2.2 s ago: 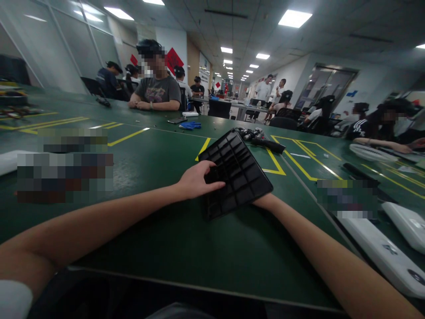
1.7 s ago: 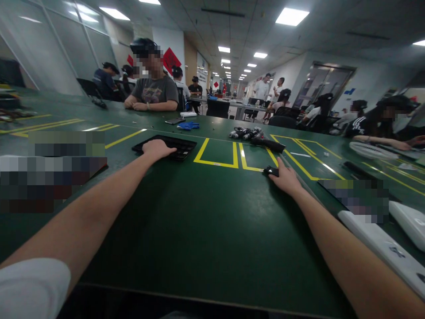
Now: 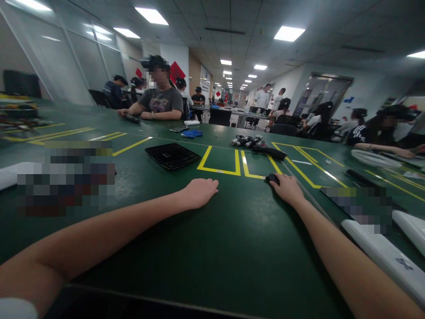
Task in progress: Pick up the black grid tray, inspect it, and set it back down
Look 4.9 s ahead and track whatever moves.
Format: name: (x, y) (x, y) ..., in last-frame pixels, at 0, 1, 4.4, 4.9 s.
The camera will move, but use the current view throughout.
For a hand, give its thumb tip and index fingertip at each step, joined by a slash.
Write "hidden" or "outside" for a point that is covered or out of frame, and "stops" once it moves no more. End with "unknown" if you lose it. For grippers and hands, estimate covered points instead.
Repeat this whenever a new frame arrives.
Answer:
black grid tray: (173, 156) (178, 157) (235, 195) (233, 195)
left hand: (218, 192)/(214, 192) (179, 161)/(171, 161) (207, 182)/(208, 182) (219, 197)/(217, 186)
right hand: (271, 180)/(274, 175) (265, 183)/(265, 176) unknown

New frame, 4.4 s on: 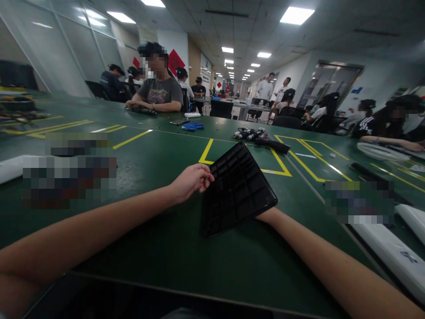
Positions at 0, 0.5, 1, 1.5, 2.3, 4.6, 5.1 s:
black grid tray: (237, 189) (235, 188) (172, 149) (175, 149) (175, 149) (243, 179) (244, 180)
left hand: (208, 175)/(209, 176) (221, 191)/(218, 180) (182, 149)/(169, 151) (210, 174)/(221, 168) (233, 199)/(231, 194) (223, 173)/(224, 168) (232, 171)/(224, 174)

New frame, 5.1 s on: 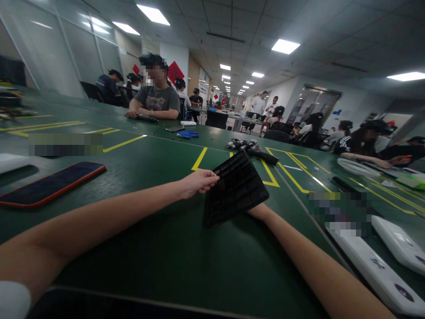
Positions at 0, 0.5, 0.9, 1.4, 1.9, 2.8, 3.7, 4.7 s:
black grid tray: (234, 189) (233, 188) (234, 188) (234, 187) (228, 180) (157, 155) stops
left hand: (223, 179)/(216, 182) (226, 182)/(219, 185) (223, 185)/(221, 185) (218, 179)/(216, 179) (215, 183)/(210, 175) (191, 164)/(199, 154) (223, 195)/(220, 193) (172, 155)/(159, 156)

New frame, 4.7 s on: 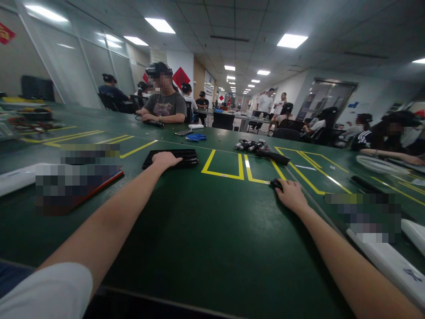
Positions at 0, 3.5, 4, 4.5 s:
black grid tray: (172, 159) (247, 198) (227, 180) (206, 168)
small black clamp: (278, 185) hidden hidden (270, 173)
left hand: (183, 158)/(171, 160) (228, 194)/(225, 190) (218, 183)/(211, 176) unknown

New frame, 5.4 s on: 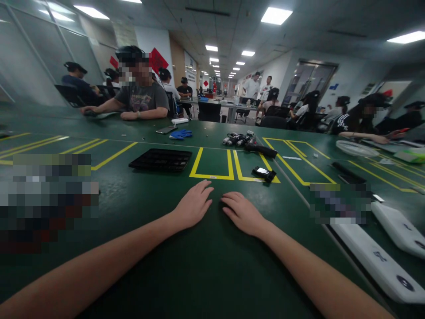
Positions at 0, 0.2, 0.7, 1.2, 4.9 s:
black grid tray: (161, 160) (161, 160) (161, 160) (162, 159) (231, 189)
small black clamp: (264, 174) (264, 174) (259, 171) (253, 171) hidden
left hand: (211, 202)/(214, 191) (209, 199)/(204, 191) (193, 178)/(192, 183) (170, 159)/(158, 163) (214, 197)/(212, 183)
right hand: (225, 209)/(220, 201) (245, 186)/(241, 179) (258, 173)/(260, 168) (252, 173)/(252, 168) unknown

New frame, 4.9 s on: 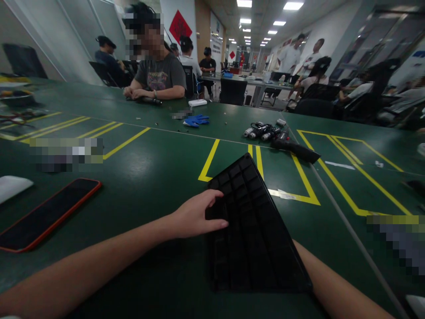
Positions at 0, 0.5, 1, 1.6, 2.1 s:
black grid tray: (252, 230) (210, 162) (186, 156) (159, 149) (159, 149)
small black clamp: hidden (267, 187) (293, 181) (299, 187) (299, 187)
left hand: (225, 225)/(225, 198) (200, 171)/(191, 161) unknown

